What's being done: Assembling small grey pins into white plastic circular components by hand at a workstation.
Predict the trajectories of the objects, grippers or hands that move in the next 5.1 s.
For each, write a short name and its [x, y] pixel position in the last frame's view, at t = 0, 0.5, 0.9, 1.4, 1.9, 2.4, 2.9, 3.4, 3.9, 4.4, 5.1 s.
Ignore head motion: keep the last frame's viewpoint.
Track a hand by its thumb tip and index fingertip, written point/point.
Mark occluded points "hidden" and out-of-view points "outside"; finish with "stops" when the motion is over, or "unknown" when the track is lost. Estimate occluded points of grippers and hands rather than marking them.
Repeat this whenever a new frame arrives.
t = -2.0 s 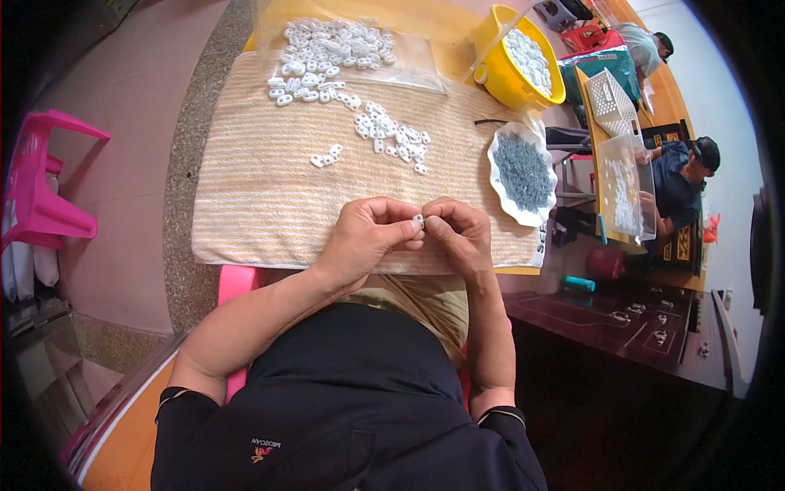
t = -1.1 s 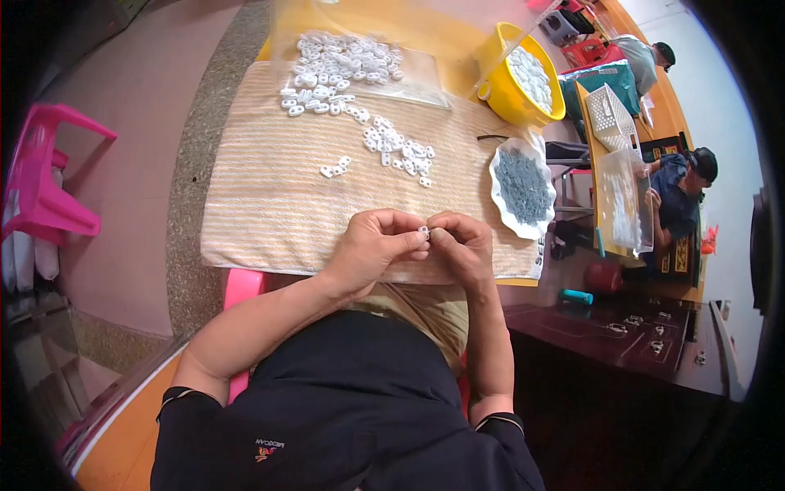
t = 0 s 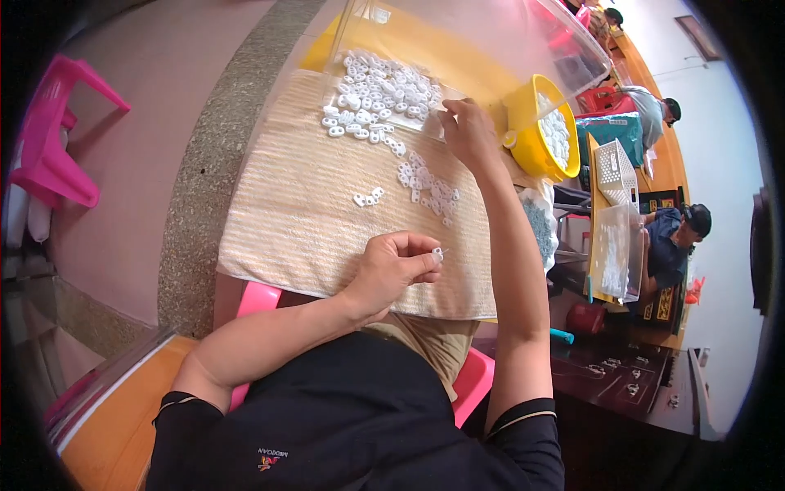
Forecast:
white oval plastic shell: hidden hidden [430, 112] [463, 149] [482, 209] [481, 229] [471, 225] [468, 226] [464, 239] [459, 237] [451, 252]
right hand: [448, 115]/[446, 106] [438, 117]/[437, 108] [433, 114]/[435, 106] [465, 147]/[459, 140] [478, 207]/[477, 195] [478, 228]/[475, 218] [471, 232]/[470, 215] [471, 230]/[470, 220] [474, 245]/[472, 234] [464, 244]/[464, 231] [451, 255]/[445, 243]

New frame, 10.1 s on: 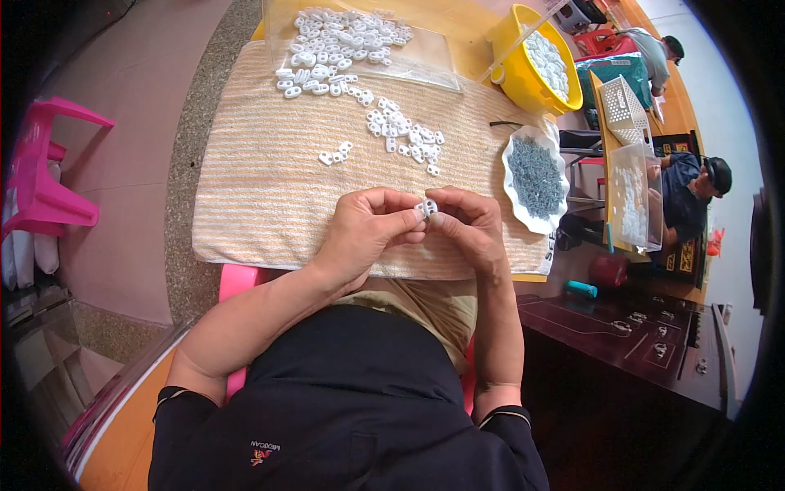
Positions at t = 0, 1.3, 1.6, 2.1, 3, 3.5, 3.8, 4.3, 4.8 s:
left hand: [419, 212]/[421, 205] [424, 214]/[423, 207] [426, 222]/[418, 221] [426, 215]/[421, 215] [419, 204]/[424, 203] stops
right hand: [434, 218]/[426, 197] [438, 224]/[429, 201] [440, 232]/[430, 210] [433, 228]/[425, 205] [431, 227]/[430, 198] [423, 227]/[428, 200] stops

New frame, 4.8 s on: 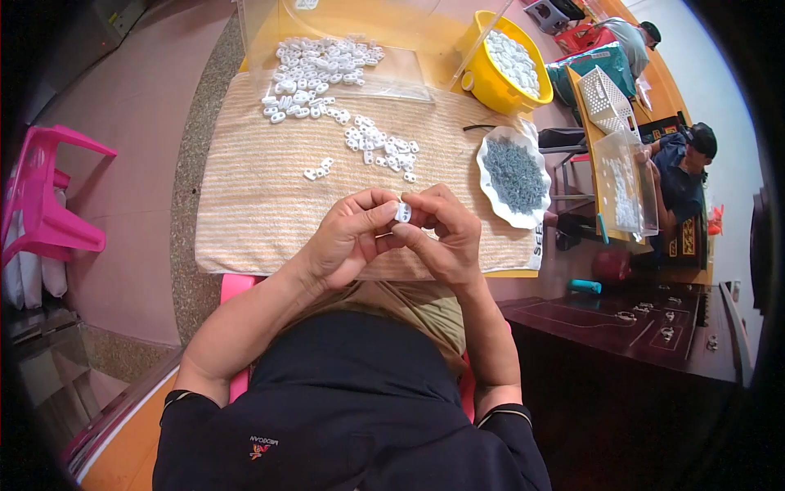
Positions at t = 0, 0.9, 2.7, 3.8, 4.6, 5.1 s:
small white plastic insert: [402, 212] [426, 194] hidden hidden hidden hidden
white oval plastic shell: [404, 212] [427, 194] hidden hidden hidden hidden
towel-covered yellow table: [363, 152] [363, 152] [363, 152] [363, 152] [382, 135] [378, 139]
left hand: [390, 202]/[398, 203] [389, 201]/[398, 206] [403, 260]/[403, 257] [421, 263]/[418, 257] [211, 181]/[194, 172] [220, 178]/[210, 169]
right hand: [398, 229]/[402, 199] [423, 207]/[432, 181] [536, 216]/[534, 211] [535, 210]/[529, 212] [536, 214]/[528, 219] [539, 220]/[529, 225]

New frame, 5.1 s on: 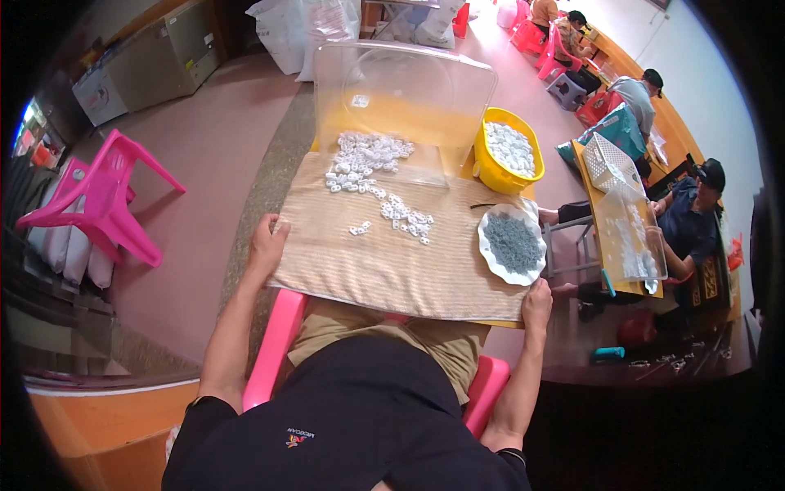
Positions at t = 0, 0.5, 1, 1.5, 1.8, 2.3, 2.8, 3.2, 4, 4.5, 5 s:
towel-covered yellow table: [408, 214] [409, 217] [407, 216] [407, 217] [405, 218] [403, 223] [402, 229] [405, 232] [407, 230] [405, 235] [403, 229]
left hand: [287, 225]/[279, 218] [286, 222]/[279, 214] [284, 219]/[278, 213] [274, 222]/[276, 219] [268, 233]/[270, 233] [266, 251]/[281, 252] [258, 266]/[267, 267] [261, 273]/[269, 271] [268, 269]/[278, 267] unknown
right hand: [540, 278]/[533, 284] [539, 288]/[533, 291] [538, 292]/[533, 296] [538, 297]/[534, 297] [536, 313]/[542, 307] [521, 341]/[517, 339] [528, 347]/[520, 346] [534, 332]/[525, 336] [535, 328]/[529, 327] [528, 336]/[516, 336] [538, 329]/[526, 329]

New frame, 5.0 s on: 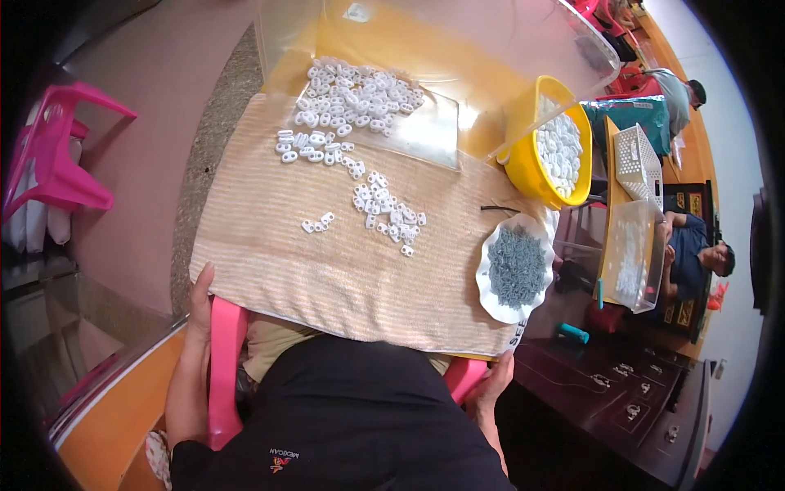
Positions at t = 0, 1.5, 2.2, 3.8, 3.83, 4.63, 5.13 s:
towel-covered yellow table: [383, 200] [394, 209] [398, 207] [384, 219] stops
left hand: [204, 267]/[214, 249] [217, 224]/[222, 212] [216, 224]/[223, 209] [237, 163]/[227, 135] [238, 164]/[228, 135] [338, 268]/[337, 256] [353, 286]/[354, 277]
right hand: [511, 353]/[499, 340] [520, 325]/[502, 320] [514, 318]/[498, 317] [518, 334]/[510, 338] [521, 334]/[516, 337] [412, 257]/[418, 247] [410, 248]/[415, 243]

